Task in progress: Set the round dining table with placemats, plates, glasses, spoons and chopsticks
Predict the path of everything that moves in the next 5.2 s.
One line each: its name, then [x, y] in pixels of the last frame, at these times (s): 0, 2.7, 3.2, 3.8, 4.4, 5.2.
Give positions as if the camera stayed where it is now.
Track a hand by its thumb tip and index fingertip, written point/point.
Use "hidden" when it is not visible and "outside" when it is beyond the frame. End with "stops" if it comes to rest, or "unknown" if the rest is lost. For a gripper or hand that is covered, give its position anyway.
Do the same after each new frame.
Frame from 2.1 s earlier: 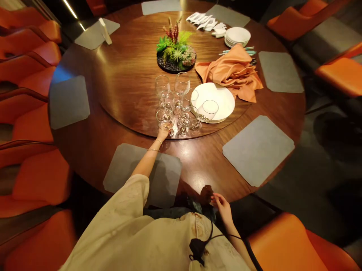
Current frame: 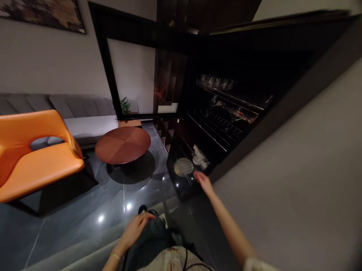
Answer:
clear glass tumbler: hidden hidden hidden [221, 84] [201, 88] [180, 138]
left hand: [152, 218]/[159, 223] [177, 126]/[182, 132] [176, 128]/[180, 129] [171, 127]/[177, 126] [173, 124]/[178, 124] [174, 128]/[181, 131]
right hand: [195, 165]/[193, 166] [177, 125]/[174, 129] [175, 125]/[173, 130] [217, 79]/[229, 80] [204, 82]/[207, 82] [183, 131]/[180, 135]

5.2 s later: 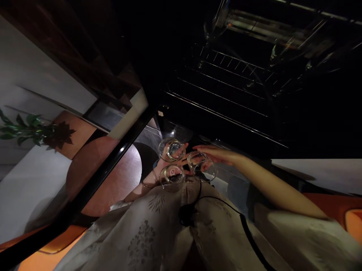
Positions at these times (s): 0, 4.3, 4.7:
clear glass tumbler: [171, 150] outside outside
clear glass tumbler: [173, 178] outside outside
clear glass tumbler: [201, 164] outside outside
left hand: [171, 145]/[189, 145] outside outside
right hand: [196, 148]/[190, 149] outside unknown

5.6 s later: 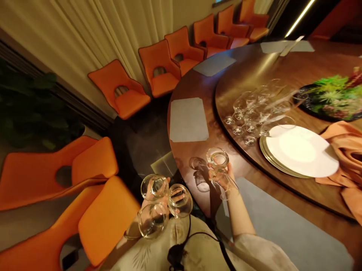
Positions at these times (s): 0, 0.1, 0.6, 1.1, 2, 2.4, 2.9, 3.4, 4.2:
clear glass tumbler: [155, 187] [148, 168] [160, 105] [186, 77] [199, 70] [198, 73] [198, 71] [198, 73] [194, 81]
clear glass tumbler: [153, 219] [145, 193] [151, 112] [175, 77] [188, 68] [188, 70] [188, 68] [187, 71] [183, 78]
clear glass tumbler: [179, 200] [169, 176] [172, 104] [188, 76] [201, 66] [200, 70] [200, 68] [199, 72] [202, 80]
clear glass tumbler: [217, 160] [212, 153] [215, 108] [223, 109] [244, 102] stops
clear glass tumbler: [223, 183] [215, 174] [205, 119] [207, 110] [215, 113] [219, 114] [217, 115] [232, 105] [232, 105]
left hand: [155, 180]/[173, 179] [150, 163]/[164, 162] [163, 104]/[172, 102] [192, 80]/[195, 80] [203, 75]/[206, 72] [204, 76]/[204, 80] [203, 75]/[205, 76] [203, 76]/[204, 81] [199, 82]/[199, 90]
right hand: [228, 163]/[211, 157] [220, 155]/[207, 150] [215, 110]/[213, 114] [218, 105]/[224, 114] unknown

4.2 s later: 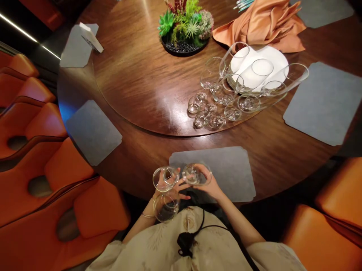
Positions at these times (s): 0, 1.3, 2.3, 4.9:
clear glass tumbler: [166, 178] [165, 145] [186, 126] hidden
clear glass tumbler: [166, 206] [149, 136] [161, 117] hidden
clear glass tumbler: [196, 175] [177, 108] [177, 108] hidden
left hand: [163, 168]/[183, 168] [147, 137]/[158, 128] [162, 123]/[161, 120] outside
right hand: [191, 183]/[191, 166] [162, 156]/[169, 140] [185, 140]/[191, 133] unknown

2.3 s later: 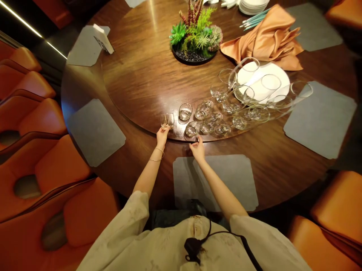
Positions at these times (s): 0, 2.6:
left hand: [169, 127]/[167, 123] outside

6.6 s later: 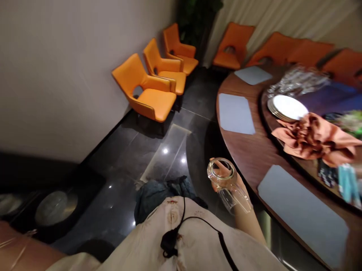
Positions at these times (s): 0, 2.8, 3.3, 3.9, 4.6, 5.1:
clear glass tumbler: hidden [286, 33] [296, 50] [303, 66] [303, 92] [303, 92]
clear glass tumbler: hidden outside [324, 10] [328, 33] [309, 59] [319, 55]

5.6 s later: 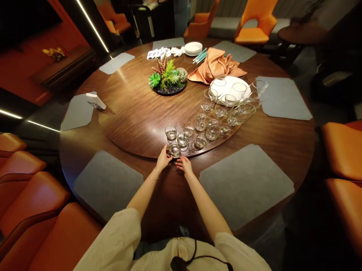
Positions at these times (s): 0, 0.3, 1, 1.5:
clear glass tumbler: [174, 151] [162, 155] stops
left hand: [172, 158]/[168, 146] [164, 168]/[162, 157] [152, 167]/[149, 155] [128, 158]/[126, 146]

